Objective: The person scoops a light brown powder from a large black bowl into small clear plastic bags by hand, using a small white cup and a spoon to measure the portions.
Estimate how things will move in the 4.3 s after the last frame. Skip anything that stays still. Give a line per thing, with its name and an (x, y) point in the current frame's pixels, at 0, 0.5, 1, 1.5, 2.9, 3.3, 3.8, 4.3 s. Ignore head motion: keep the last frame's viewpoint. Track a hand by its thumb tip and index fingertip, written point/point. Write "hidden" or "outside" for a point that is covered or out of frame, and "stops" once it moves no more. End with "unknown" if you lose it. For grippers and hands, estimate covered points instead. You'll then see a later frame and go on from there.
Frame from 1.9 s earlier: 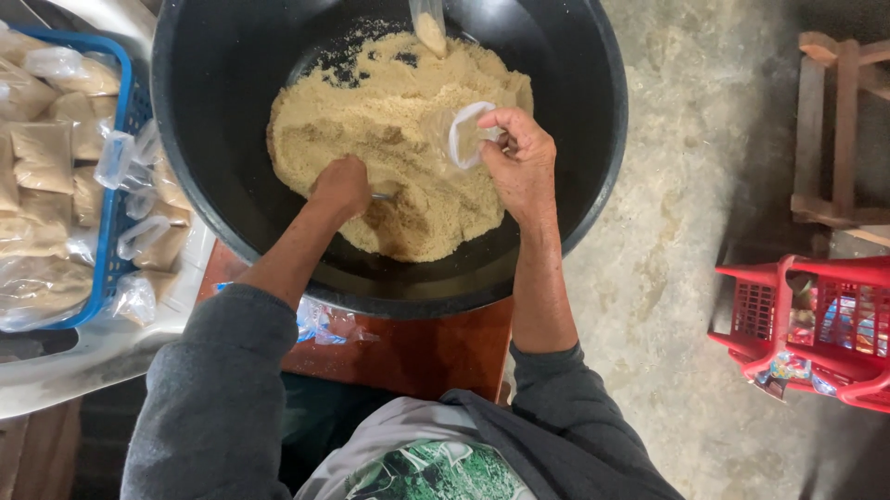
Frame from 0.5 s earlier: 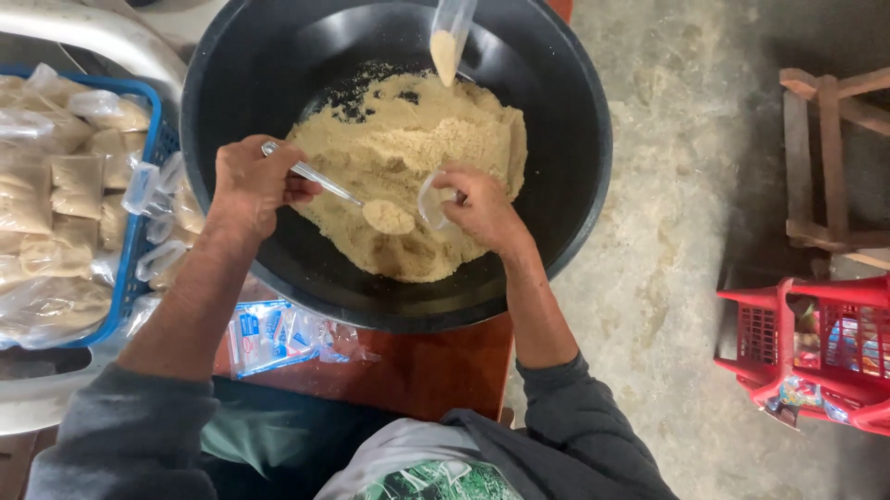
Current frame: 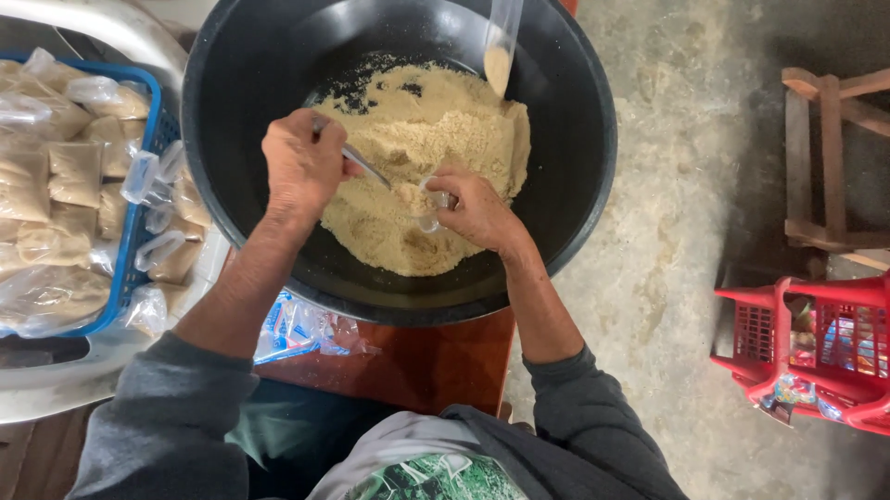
metal spoon: (373, 172) (355, 167) (336, 161) hidden (377, 189) (355, 171) (371, 184) (340, 172)
small clear bag with powder: (432, 204) (440, 177) (448, 181) (447, 179) (454, 171) (459, 169) (457, 170) (445, 191)
left hand: (334, 132)/(342, 135) (453, 209)/(456, 210) (294, 111)/(296, 125) (359, 167)/(356, 161) (358, 156)/(355, 165) (323, 147)/(325, 154) (342, 159)/(344, 162) (295, 135)/(296, 134)
right hand: (441, 210)/(422, 184) (442, 198)/(428, 165) (461, 187)/(451, 158) (457, 187)/(451, 150) (465, 179)/(457, 144) (471, 175)/(464, 136) (472, 177)/(462, 140) (458, 192)/(445, 159)

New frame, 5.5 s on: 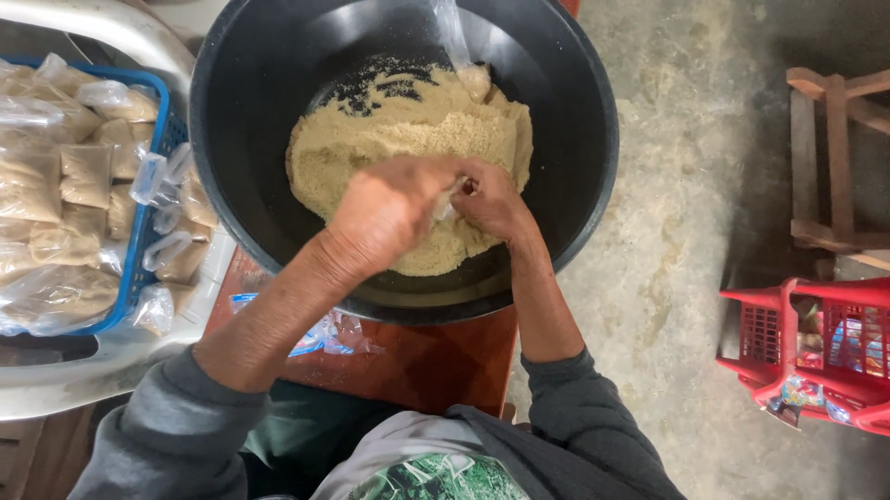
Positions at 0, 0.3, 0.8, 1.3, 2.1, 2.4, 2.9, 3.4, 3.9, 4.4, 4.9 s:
metal spoon: (360, 169) (365, 168) (375, 181) (384, 192) (357, 168) (372, 188) (358, 191) (359, 158) (359, 169) (359, 178) (360, 186)
small clear bag with powder: (446, 203) (454, 182) (451, 180) (450, 179) (457, 176) (455, 176) (453, 178) (441, 198) (438, 204) (450, 209) (458, 177)
left hand: (433, 174)/(444, 174) (323, 120)/(325, 134) (363, 162)/(362, 165) (361, 148)/(363, 155) (321, 142)/(323, 148) (345, 171)/(347, 178) (323, 163)/(323, 161) (311, 117)/(317, 114) (405, 129)/(409, 141) (440, 172)/(441, 175) (333, 149)/(332, 159)
right hand: (451, 192)/(442, 167) (471, 187)/(456, 156) (469, 184)/(454, 151) (471, 182)/(456, 150) (474, 181)/(459, 146) (473, 181)/(458, 147) (470, 185)/(452, 150) (455, 202)/(441, 173) (448, 203)/(435, 177) (449, 195)/(444, 175) (475, 184)/(462, 153)

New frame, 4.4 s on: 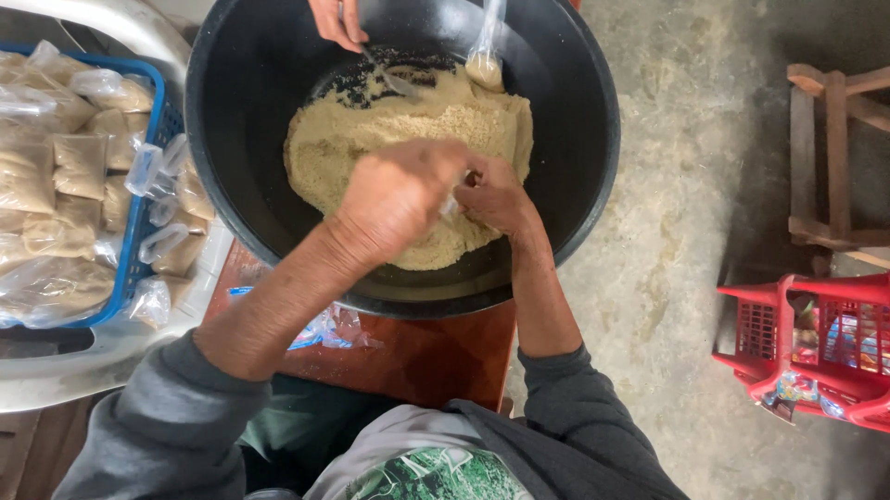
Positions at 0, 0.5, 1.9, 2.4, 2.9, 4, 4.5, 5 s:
metal spoon: (359, 172) (359, 180) (362, 150) (383, 157) (407, 164) (417, 152) (406, 168) (377, 149)
small clear bag with powder: (451, 204) (458, 172) (447, 184) (447, 170) (471, 165) stops
left hand: (441, 166)/(442, 169) (332, 142)/(331, 152) (313, 102)/(315, 103) (465, 194)/(470, 194) (401, 146)/(394, 138) (417, 141)/(417, 143) (402, 154)/(407, 158) (361, 120)/(363, 120)
right hand: (450, 190)/(445, 169) (476, 178)/(463, 147) (462, 187)/(444, 160) (457, 180)/(443, 155) (486, 173)/(473, 139) (490, 172)/(478, 140) (484, 174)/(473, 141) (485, 174)/(469, 138)

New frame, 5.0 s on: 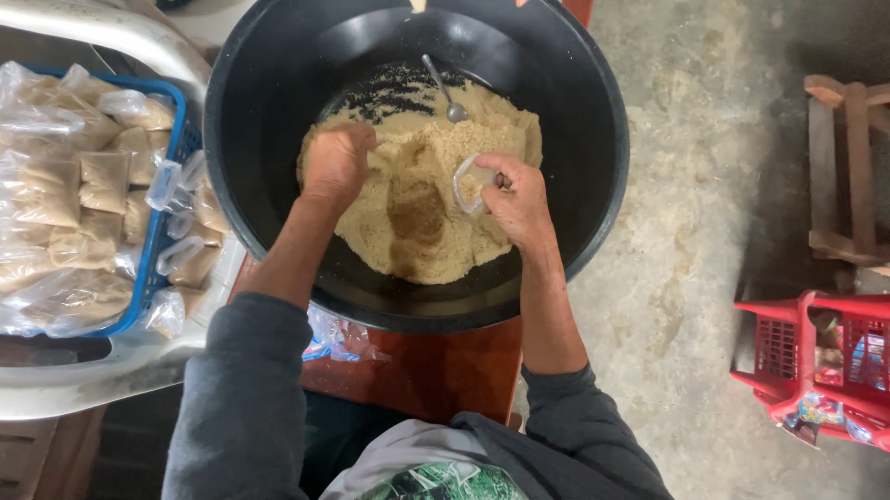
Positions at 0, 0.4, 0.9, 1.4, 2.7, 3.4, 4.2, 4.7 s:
metal spoon: (388, 166) (366, 151) stops
small clear bag with powder: (473, 185) (468, 191) (406, 240) (361, 245) (355, 236) (333, 231) (234, 244) outside
left hand: (373, 139)/(375, 138) (359, 141)/(338, 106) (400, 233)/(393, 202) (340, 222)/(345, 214) (377, 269)/(345, 201) (330, 226)/(319, 230) (227, 221)/(211, 232) outside
right hand: (493, 192)/(477, 157) (486, 196)/(467, 162) (422, 246)/(395, 215) (376, 259)/(378, 247) (366, 239)/(375, 232) (426, 230)/(413, 192) (418, 247)/(404, 210) (415, 246)/(404, 214)

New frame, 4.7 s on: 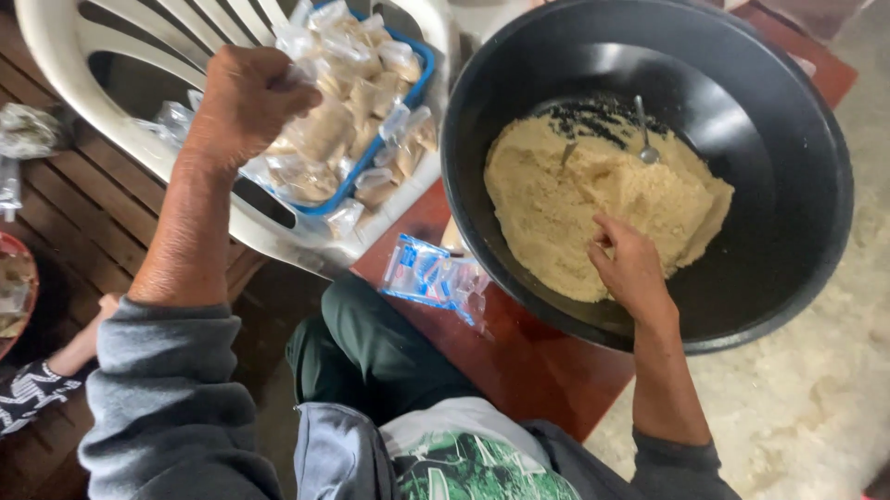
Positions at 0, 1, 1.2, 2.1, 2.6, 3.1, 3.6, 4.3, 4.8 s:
small clear bag with powder: (320, 122) (413, 224) (437, 264) (511, 301) (510, 310) stops
left hand: (315, 101)/(282, 112) (403, 221)/(389, 222) (429, 268)/(427, 268) (521, 315)/(521, 313) (496, 317)/(496, 304) (437, 286)/(428, 263) (441, 297)/(439, 292) (392, 285)/(381, 284) (394, 277)/(387, 270)
right hand: (592, 244)/(594, 214) (583, 244)/(586, 224) (583, 242)/(584, 222) (589, 247)/(588, 225) (595, 238)/(596, 214) (478, 339)/(464, 323) (437, 291)/(429, 298) (430, 295)/(435, 305) (433, 297)/(436, 301)

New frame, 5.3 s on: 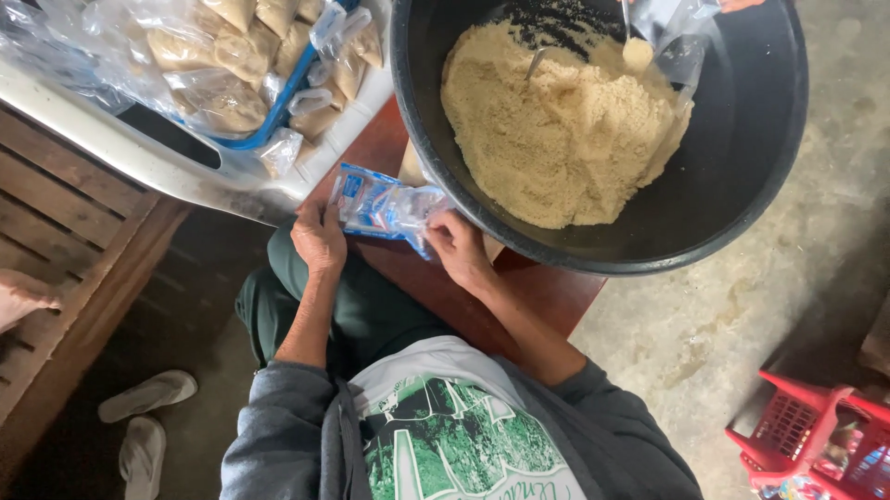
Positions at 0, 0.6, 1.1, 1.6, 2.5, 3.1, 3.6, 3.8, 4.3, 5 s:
blue-printed packet of plastic bags: (385, 207) (365, 203) (357, 203) (348, 192) (335, 200) stops
empty clear plastic bag: hidden hidden (434, 234) (453, 233) (414, 261) (380, 244) (392, 245) (393, 244) (394, 257) (400, 265)
left hand: (334, 207)/(332, 209) (421, 247)/(425, 214) (415, 218)/(417, 213) (419, 243)/(415, 223) (326, 184)/(328, 188) (318, 221)/(260, 166) (383, 242)/(372, 233) (399, 248)/(388, 229) (400, 208)/(387, 220) (405, 231)/(387, 225)
right hand: (427, 231)/(430, 227) (415, 234)/(431, 233) (439, 247)/(440, 245) (534, 199)/(528, 198) (479, 226)/(420, 255) (428, 272)/(415, 237) (430, 257)/(423, 232) (423, 255)/(417, 239) (402, 240)/(409, 245) (410, 227)/(413, 232)

